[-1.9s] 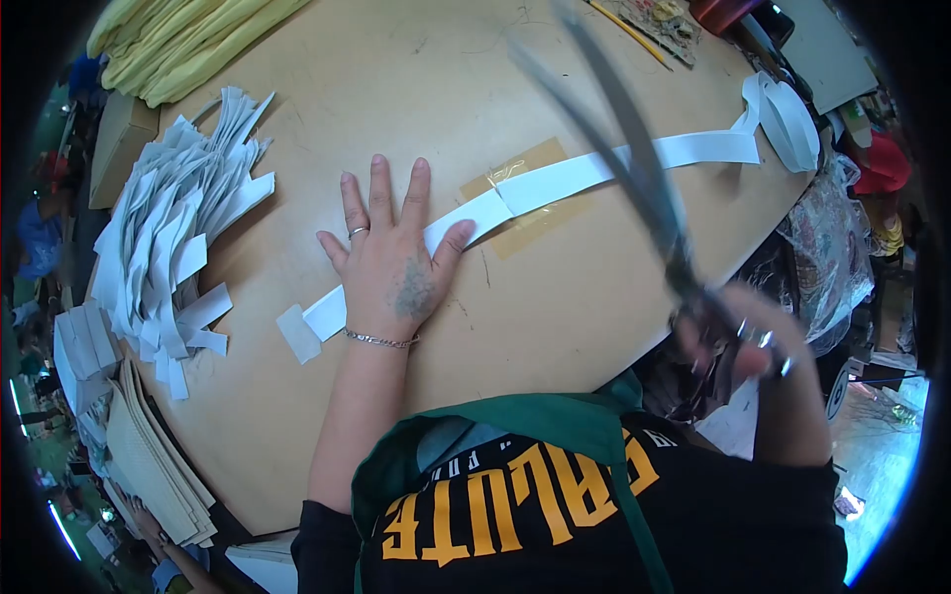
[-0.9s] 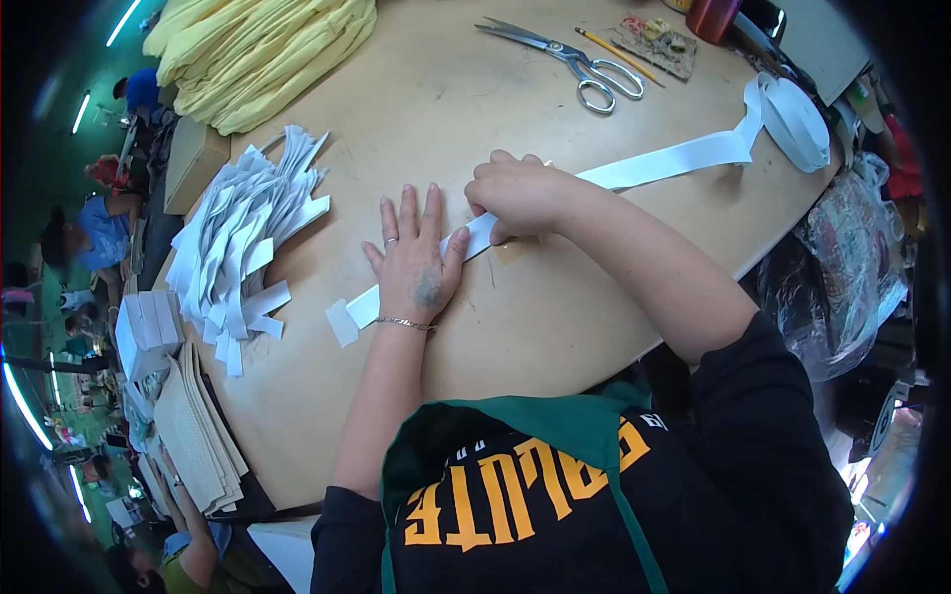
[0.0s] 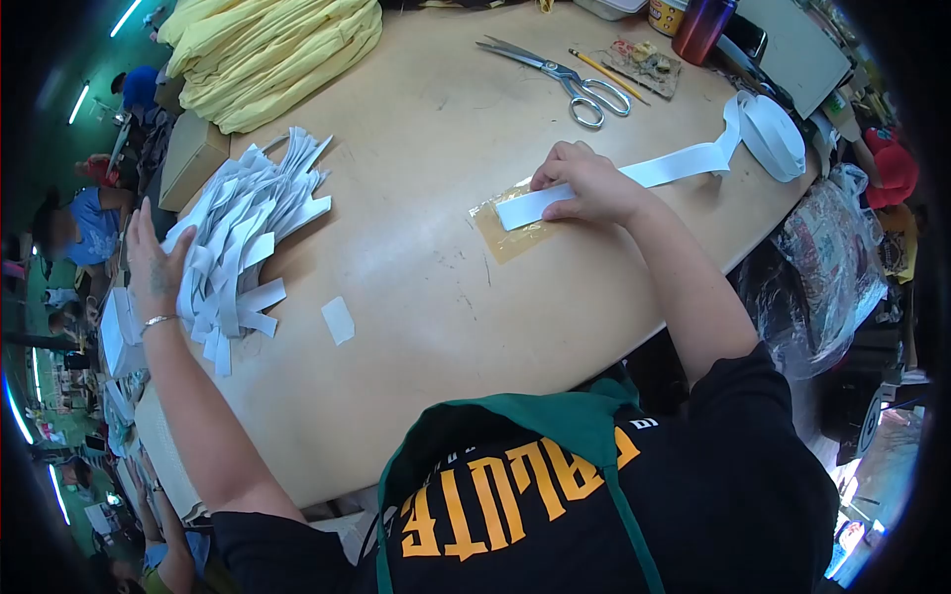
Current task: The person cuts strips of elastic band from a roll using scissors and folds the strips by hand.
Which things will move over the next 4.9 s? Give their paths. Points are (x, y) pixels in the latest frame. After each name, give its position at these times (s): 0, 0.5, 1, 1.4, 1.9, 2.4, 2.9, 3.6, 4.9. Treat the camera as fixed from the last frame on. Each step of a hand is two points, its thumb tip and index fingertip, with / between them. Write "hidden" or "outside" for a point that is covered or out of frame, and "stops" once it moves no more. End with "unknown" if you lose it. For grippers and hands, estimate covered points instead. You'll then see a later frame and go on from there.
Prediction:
long white elastic band with roll: (642, 175) (649, 177) (502, 245) (530, 237) (477, 285) (528, 235) (539, 226) (492, 243) (479, 248)
left hand: (172, 215)/(150, 204) (519, 236)/(514, 212) (310, 351)/(308, 349) (333, 368)/(330, 363) (318, 373)/(313, 371) (330, 340)/(327, 342) (371, 326)/(369, 326) (353, 321)/(335, 298) (344, 317)/(338, 311)
right hand: (553, 216)/(541, 187) (541, 234)/(542, 212) (693, 180)/(692, 131) (763, 146)/(751, 121) (345, 381)/(336, 349) (705, 168)/(712, 155) (449, 302)/(431, 268) (390, 316)/(380, 302) (375, 320)/(351, 316)

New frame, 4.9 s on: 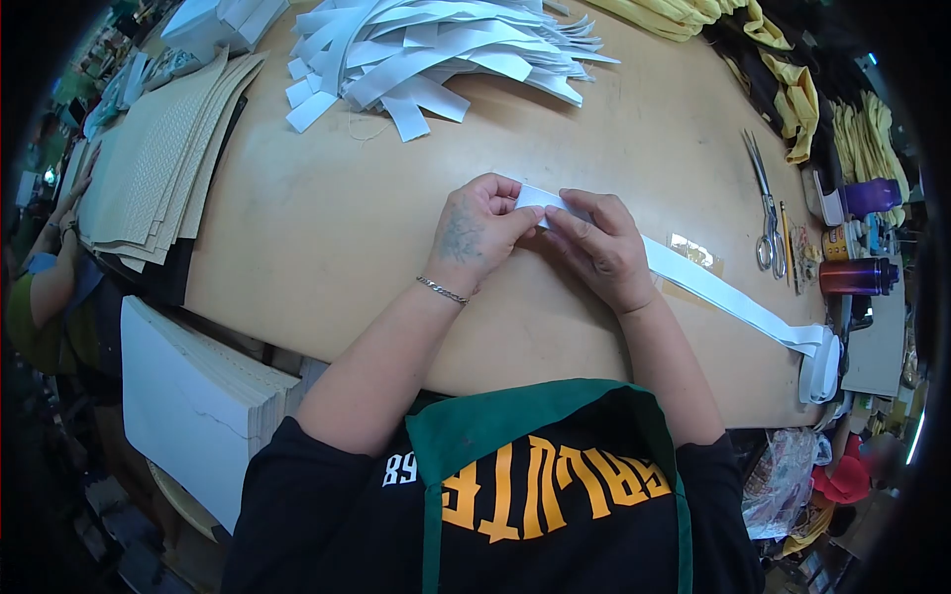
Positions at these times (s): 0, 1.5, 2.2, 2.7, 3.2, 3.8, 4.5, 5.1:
large metal scissors: (768, 208) (768, 208) (768, 208) (768, 208) (768, 208) (768, 208) (771, 234) (689, 405)
long white elastic band with roll: (687, 276) (684, 268) (689, 276) (707, 275) (712, 277) stops
left hand: (542, 207)/(529, 194) (511, 214)/(513, 210) (527, 218)/(534, 211) (531, 219)/(535, 211) (532, 218)/(536, 214) (645, 220)/(644, 175) (650, 246)/(646, 177) unknown
right hand: (555, 237)/(553, 216) (555, 228)/(550, 211) (603, 254)/(604, 231) (702, 304)/(703, 285) (629, 296)/(647, 270) (602, 294)/(628, 264) (773, 255)/(765, 260) (684, 464)/(657, 470)

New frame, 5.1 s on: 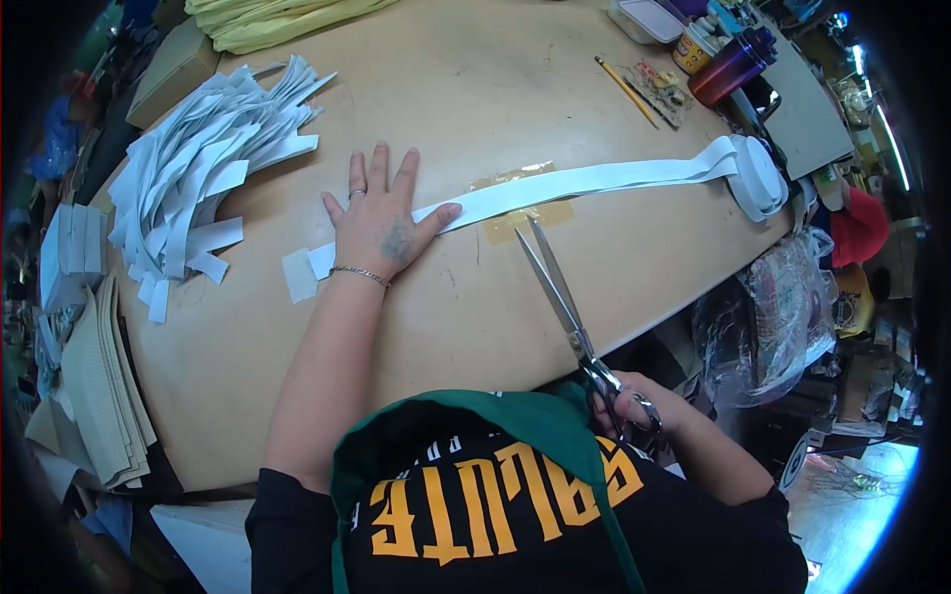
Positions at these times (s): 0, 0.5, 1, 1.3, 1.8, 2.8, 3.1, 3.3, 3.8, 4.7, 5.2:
large metal scissors: (578, 340) (547, 307) (536, 287) (540, 286) (593, 78) (584, 87) stops
long white elastic band with roll: (565, 183) (565, 183) (565, 183) (565, 183) (565, 183) (565, 183) (645, 174) (637, 175) (649, 180) (541, 220) (577, 213)
short white elastic strip: hidden hidden hidden hidden (414, 223) (414, 232) (171, 147) hidden hidden hidden hidden
right hand: (613, 400)/(603, 411) (557, 353)/(561, 382) (532, 330)/(551, 372) (529, 343)/(554, 372) (597, 122)/(620, 131) (472, 231)/(468, 204) (565, 195)/(554, 168) (552, 206)/(540, 179) (547, 215)/(553, 191) (750, 214)/(741, 185) (388, 301)/(369, 231)

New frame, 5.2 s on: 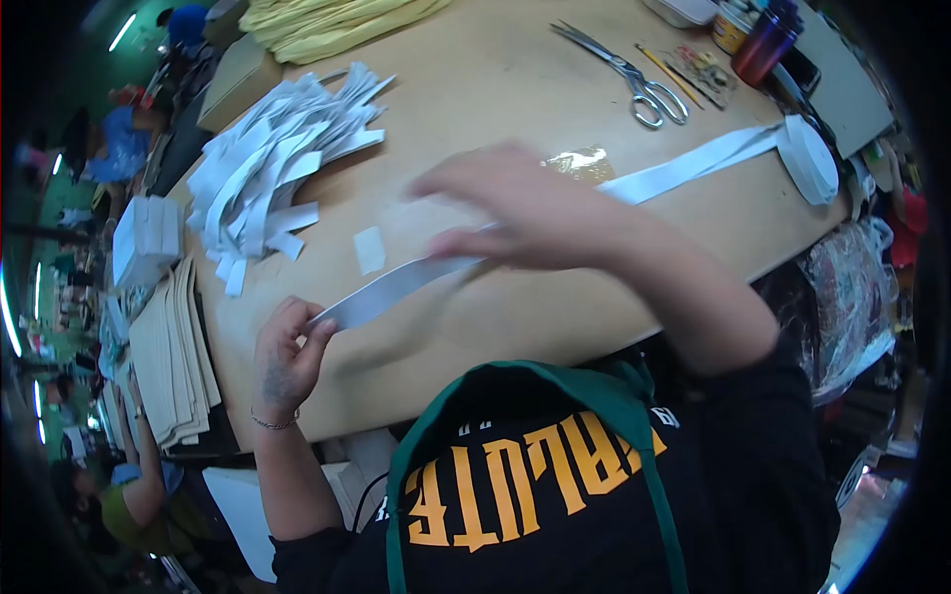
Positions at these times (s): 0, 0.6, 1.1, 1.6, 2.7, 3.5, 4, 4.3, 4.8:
long white elastic band with roll: (624, 190) (590, 230) (579, 222) (408, 311) (539, 186) (500, 203) (491, 198) (495, 192) (502, 190)
left hand: (330, 322)/(322, 326) (315, 295)/(308, 297) (339, 302)/(329, 304) (303, 335)/(306, 338) (424, 242)/(424, 248) (407, 240)/(411, 251) (403, 235)/(407, 242) stops
right hand: (436, 253)/(422, 197) (767, 235)/(762, 211) (787, 200)/(780, 176) (348, 344)/(313, 292) (443, 257)/(432, 238) (438, 250)/(429, 235) (423, 244)/(409, 226) (423, 243)/(414, 226) (423, 245)/(409, 232)

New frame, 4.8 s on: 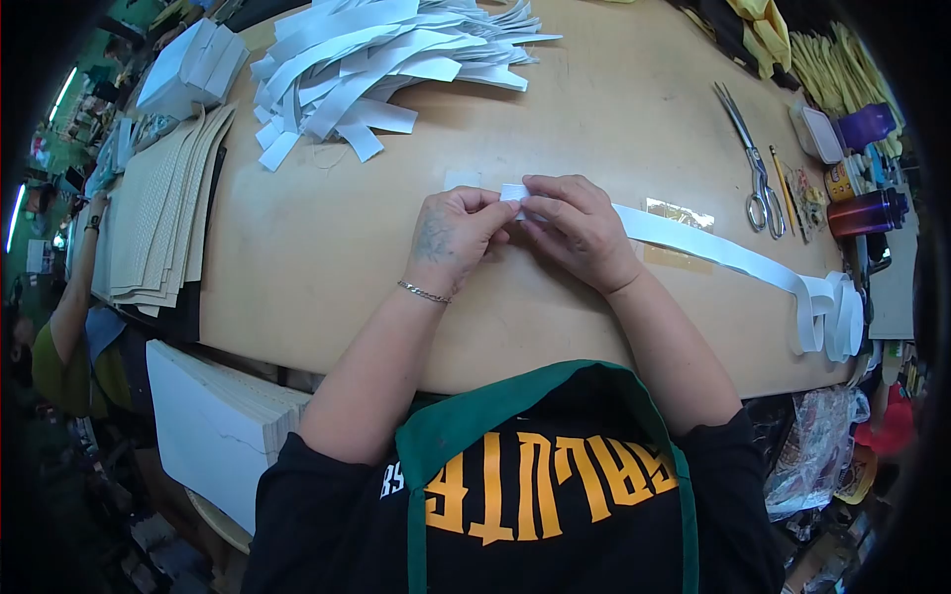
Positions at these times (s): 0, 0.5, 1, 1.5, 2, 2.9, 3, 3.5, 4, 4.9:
long white elastic band with roll: (676, 236) (656, 233) (649, 228) (649, 226) (652, 228) (646, 225) (646, 226) (648, 227) (655, 229) (702, 242)
left hand: (514, 202)/(512, 210) (455, 205)/(448, 198) (466, 216)/(466, 209) (460, 215)/(459, 209) (454, 215)/(457, 208) (460, 214)/(476, 186) (464, 212)/(477, 186) (458, 210)/(455, 199) (461, 215)/(479, 198) (492, 226)/(508, 205)
right hand: (531, 224)/(531, 205) (511, 217)/(509, 209) (506, 217)/(499, 202) (506, 215)/(501, 202) (512, 214)/(510, 204) (506, 216)/(496, 202) (506, 217)/(493, 202) (503, 210)/(492, 199) (502, 211)/(494, 199) (512, 217)/(516, 202)

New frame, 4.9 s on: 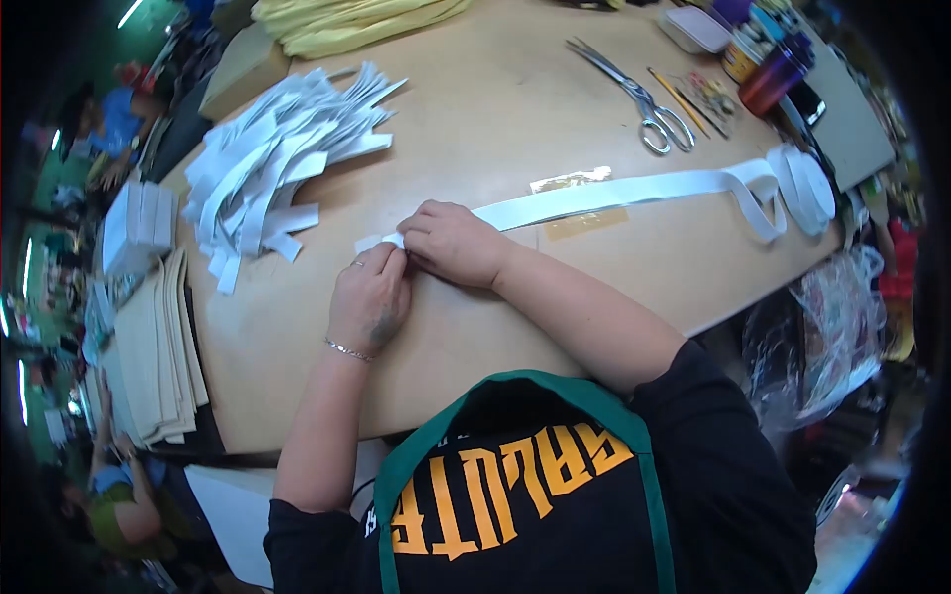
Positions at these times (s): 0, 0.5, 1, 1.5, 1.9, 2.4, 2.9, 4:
large metal scissors: (636, 94) (636, 94) (636, 94) (637, 94) (642, 95) (622, 346) (605, 313) (594, 287)
long white elastic band with roll: (594, 196) (623, 192) stops
left hand: (399, 273)/(403, 251) (402, 266)/(425, 243) (521, 186)/(494, 148) (522, 186)/(494, 147) (510, 180)/(493, 147) (510, 179)/(492, 146) unknown
right hand: (416, 258)/(414, 244) (546, 249)/(547, 222) (538, 259)/(547, 227) (659, 128)/(668, 119) (653, 107)/(650, 117) (639, 397)/(637, 418) (616, 343)/(617, 387) (591, 323)/(606, 365)

